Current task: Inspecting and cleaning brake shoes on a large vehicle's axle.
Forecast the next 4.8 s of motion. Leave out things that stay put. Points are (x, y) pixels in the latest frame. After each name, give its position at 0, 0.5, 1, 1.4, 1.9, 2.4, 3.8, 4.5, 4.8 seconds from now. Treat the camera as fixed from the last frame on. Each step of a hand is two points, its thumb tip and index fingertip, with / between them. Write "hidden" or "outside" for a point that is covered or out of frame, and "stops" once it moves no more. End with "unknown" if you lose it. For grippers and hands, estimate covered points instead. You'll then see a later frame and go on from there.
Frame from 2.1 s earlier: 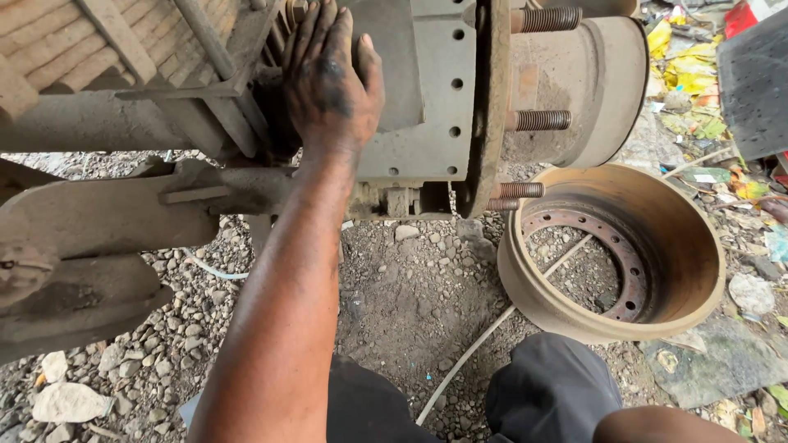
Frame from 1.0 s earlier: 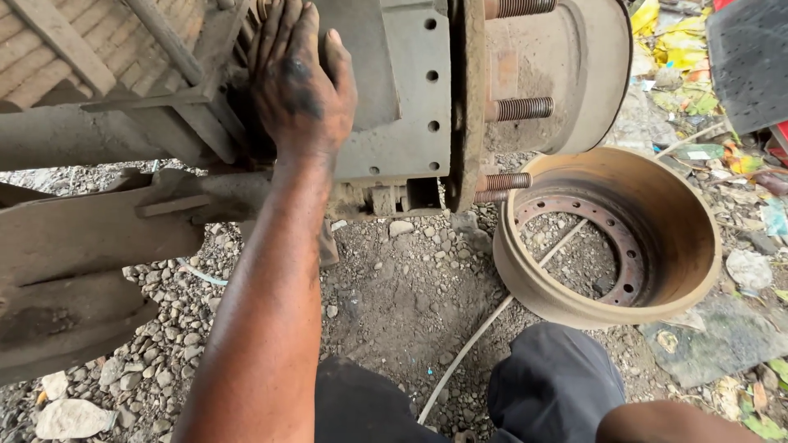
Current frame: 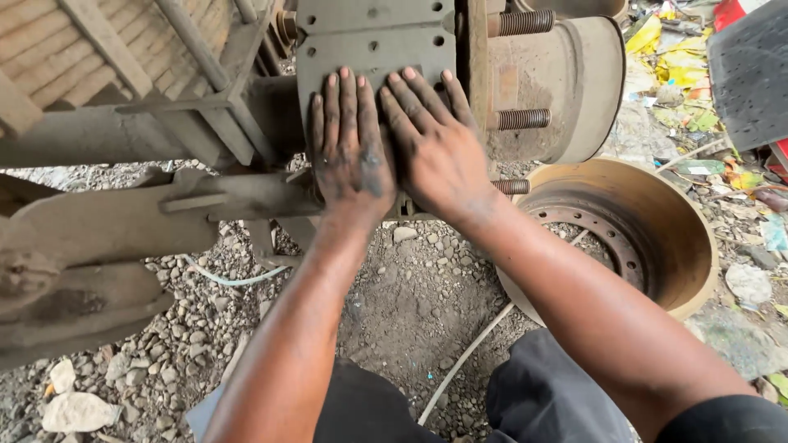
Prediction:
grey sandpaper sheet: (387, 141) (379, 82) (386, 42) (407, 135) (413, 116) (387, 22) (370, 2) (375, 8) (392, 48)
left hand: (365, 117)/(356, 70) (343, 66)/(345, 9) (362, 64)/(361, 14) (384, 109)/(387, 65) (385, 86)/(386, 37) (364, 41)/outside outside outside (437, 38)/outside
right hand: (399, 134)/(387, 84) (395, 76)/(379, 30) (400, 49)/(396, 29) (426, 126)/(417, 73) (430, 113)/(420, 60) (399, 31)/(396, 19) outside outside outside

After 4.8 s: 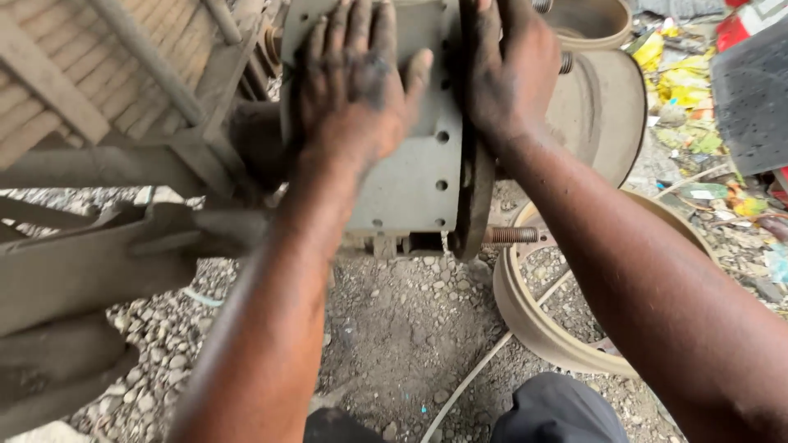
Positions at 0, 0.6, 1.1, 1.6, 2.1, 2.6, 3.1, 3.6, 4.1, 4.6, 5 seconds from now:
grey sandpaper sheet: (376, 68) (367, 47) (353, 30) (374, 14) (348, 20) (370, 19) (379, 30) (352, 18) (370, 26) (412, 29) (403, 29)
left hand: (424, 58)/(379, 3) (391, 26)/outside (363, 6)/outside outside (387, 2)/(374, 2) (419, 29)/(395, 7) (417, 27)/(386, 19) outside/(347, 6) outside (436, 15)/outside outside
right hand: outside/(487, 3) outside/(500, 10) outside/(495, 2) (493, 9)/outside (499, 7)/outside outside (511, 1)/outside outside (513, 4)/outside (495, 3)/outside outside

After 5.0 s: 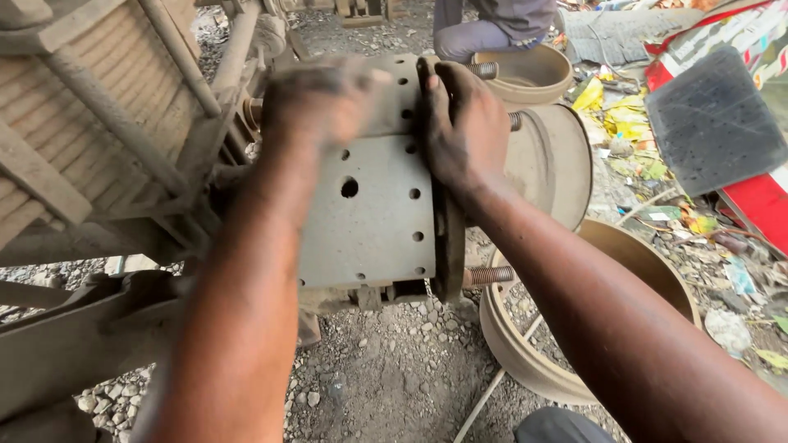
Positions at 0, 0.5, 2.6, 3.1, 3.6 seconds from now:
grey sandpaper sheet: (363, 98) (375, 123) (387, 259) (385, 342) (355, 303)
left hand: (380, 75)/(348, 55) (398, 97)/(375, 73) (400, 277)/(400, 245) (413, 335)/(351, 312) (313, 295)/(342, 269)
right hand: (435, 76)/(444, 64) (441, 70)/(445, 59) (433, 72)/(440, 89) unknown

